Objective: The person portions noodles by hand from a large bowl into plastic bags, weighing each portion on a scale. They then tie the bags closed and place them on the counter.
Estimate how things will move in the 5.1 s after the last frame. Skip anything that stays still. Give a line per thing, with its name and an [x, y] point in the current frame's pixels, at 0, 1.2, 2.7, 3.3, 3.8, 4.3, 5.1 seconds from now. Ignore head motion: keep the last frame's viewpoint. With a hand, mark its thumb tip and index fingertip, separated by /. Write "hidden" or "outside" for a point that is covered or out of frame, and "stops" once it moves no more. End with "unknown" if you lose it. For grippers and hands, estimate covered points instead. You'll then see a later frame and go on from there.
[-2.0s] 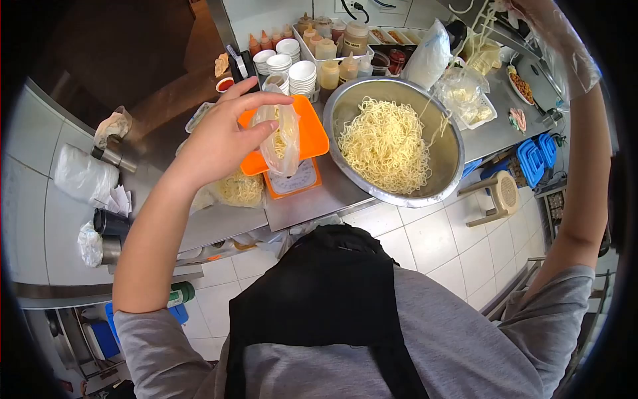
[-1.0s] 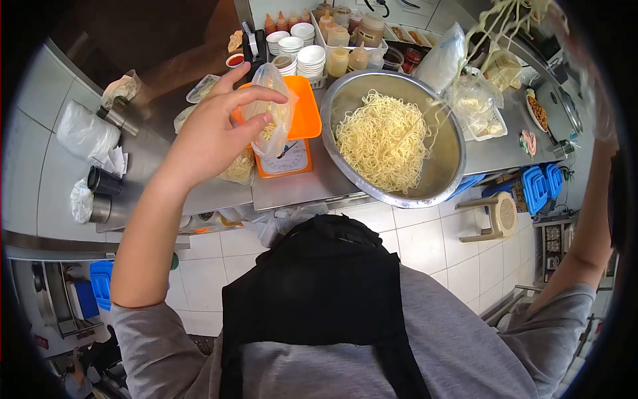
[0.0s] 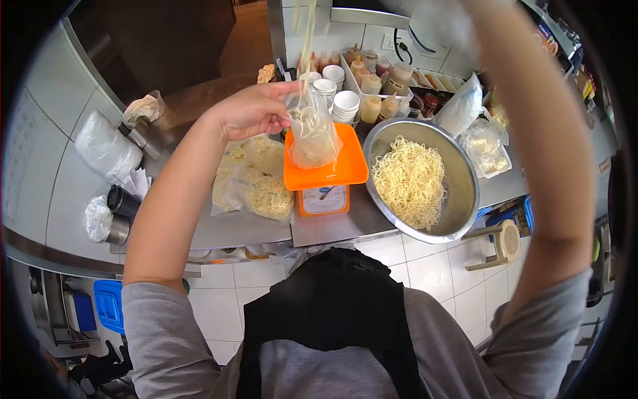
clear plastic bag of noodles: hidden [318, 129] [366, 163] [361, 171] [359, 169] [355, 168] [339, 142]
small handful of noodles: hidden hidden [432, 188] [434, 208] [487, 149] [498, 118] [426, 42]

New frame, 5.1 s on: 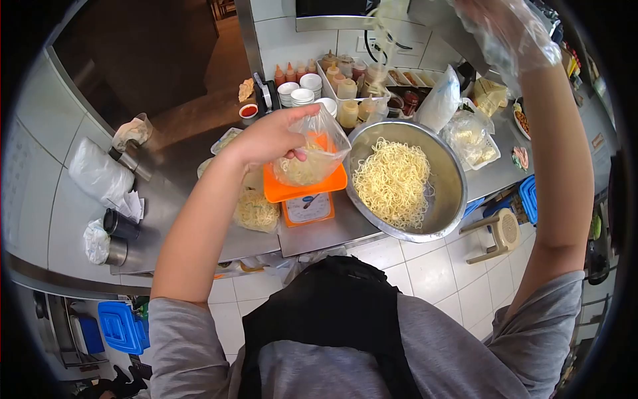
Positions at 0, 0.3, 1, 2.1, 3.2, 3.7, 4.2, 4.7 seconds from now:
clear plastic bag of noodles: [309, 152] [300, 146] [325, 171] [172, 135] [173, 170] [300, 132] [365, 91] [497, 152]
small handful of noodles: [382, 40] [296, 113] hidden hidden hidden hidden hidden hidden
left hand: [300, 142]/[318, 108] [285, 134]/[299, 105] [296, 177]/[336, 159] [150, 96]/[160, 95] [148, 171]/[153, 166] [238, 87]/[253, 81] [357, 56]/[360, 66] [495, 122]/[496, 131]
right hand: outside [306, 41]/[309, 45] [379, 152]/[375, 148] [331, 180]/[334, 167] [397, 202]/[399, 196] [409, 204]/[418, 187] [439, 182]/[436, 169] [425, 206]/[426, 195]

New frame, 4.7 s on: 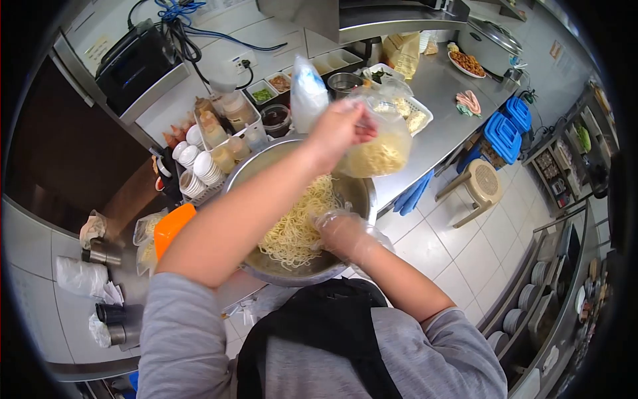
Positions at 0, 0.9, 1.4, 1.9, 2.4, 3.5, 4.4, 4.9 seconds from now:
portion of noodles: hidden [314, 192] [293, 195] [233, 102] [181, 140] hidden [177, 249] [184, 243]
left hand: [359, 101]/[368, 111] [237, 248]/[235, 233] [257, 290]/[251, 271] [239, 183]/[222, 159] [246, 204]/[251, 204] [286, 239]/[285, 233] [198, 298]/[193, 286] [193, 302]/[188, 290]
right hand: [319, 235]/[320, 220] [310, 193]/[301, 180] [294, 196]/[286, 161] [170, 39]/[188, 34] unknown

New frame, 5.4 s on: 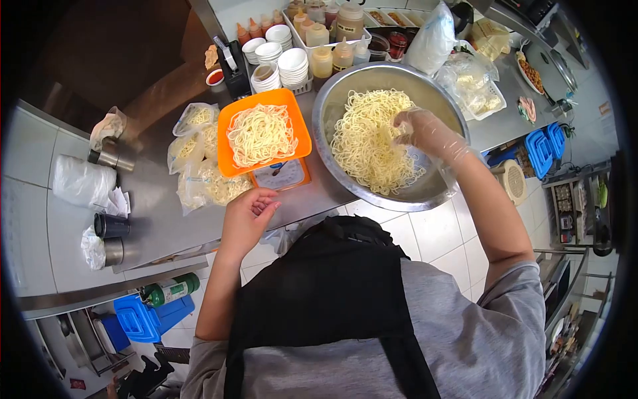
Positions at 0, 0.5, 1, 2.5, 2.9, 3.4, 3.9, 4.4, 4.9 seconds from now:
small handful of noodles: hidden hidden hidden outside [208, 2] hidden hidden hidden hidden
small handful of noodles: hidden hidden hidden hidden hidden hidden hidden [436, 62] outside
left hand: [276, 205]/[274, 192] [283, 196]/[282, 185] [260, 200]/[256, 188] [381, 149]/[372, 141] [322, 191]/[334, 175] [183, 173]/[187, 156] [207, 152]/[211, 135] [385, 101]/[374, 69] [384, 115]/[386, 112]
right hand: [397, 137]/[399, 122] [390, 137]/[392, 134] [396, 148]/[392, 141] unknown

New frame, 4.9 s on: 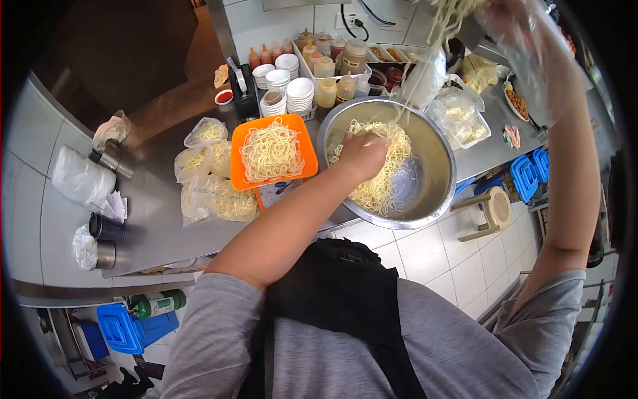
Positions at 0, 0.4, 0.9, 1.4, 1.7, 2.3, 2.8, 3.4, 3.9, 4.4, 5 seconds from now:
clear plastic bag: hidden hidden hidden hidden hidden [442, 78] [471, 65] [435, 152] [368, 111] [221, 88] [265, 98]
small handful of noodles: [451, 18] [320, 13] hidden hidden hidden hidden hidden hidden hidden hidden hidden
left hand: [382, 143]/[384, 141] [362, 183]/[361, 173] [258, 210]/[261, 198] [205, 176]/[204, 166] [268, 126]/[267, 102] [446, 62]/[446, 58] [477, 36]/[474, 33] [421, 127]/[424, 115] [344, 145]/[349, 127] [180, 107]/[192, 97] [247, 109]/[258, 97]
right hand: outside outside [271, 137]/[254, 123] [294, 130]/[281, 109] [408, 147]/[408, 124] [491, 248]/[497, 237] [490, 213]/[493, 204] [465, 193]/[454, 174] [386, 140]/[395, 109] [273, 151]/[284, 79] [266, 152]/[258, 136]

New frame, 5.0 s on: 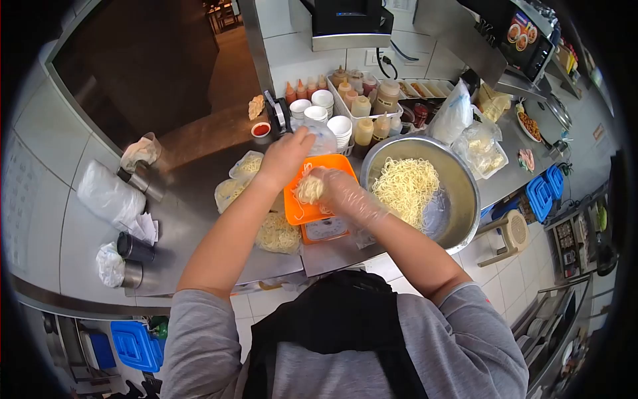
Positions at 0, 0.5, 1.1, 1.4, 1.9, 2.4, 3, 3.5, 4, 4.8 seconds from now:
clear plastic bag: [316, 138] [372, 116] [443, 168] [454, 180] [500, 175] [505, 182] [485, 181] stops
portion of noodles: [310, 189] [360, 148] hidden hidden hidden hidden hidden hidden hidden hidden
large handful of noodles: hidden hidden hidden hidden hidden hidden [406, 186] [447, 156] [490, 142] [521, 116]
left hand: [299, 148]/[310, 137] [339, 152]/[367, 120] [433, 149]/[435, 123] [449, 161]/[457, 132] [500, 163]/[499, 138] [495, 143]/[493, 116] [404, 240]/[403, 224] [424, 206]/[420, 176] [439, 165]/[435, 153] [408, 192]/[406, 186]
right hand: [318, 190]/[310, 174] [365, 134]/[359, 122] [461, 164]/[463, 132] [474, 177]/[466, 149] [523, 155]/[525, 120] [511, 160]/[511, 158] [411, 177]/[418, 160] [458, 147]/[457, 132] [514, 111]/[511, 103] [563, 56]/[555, 48]

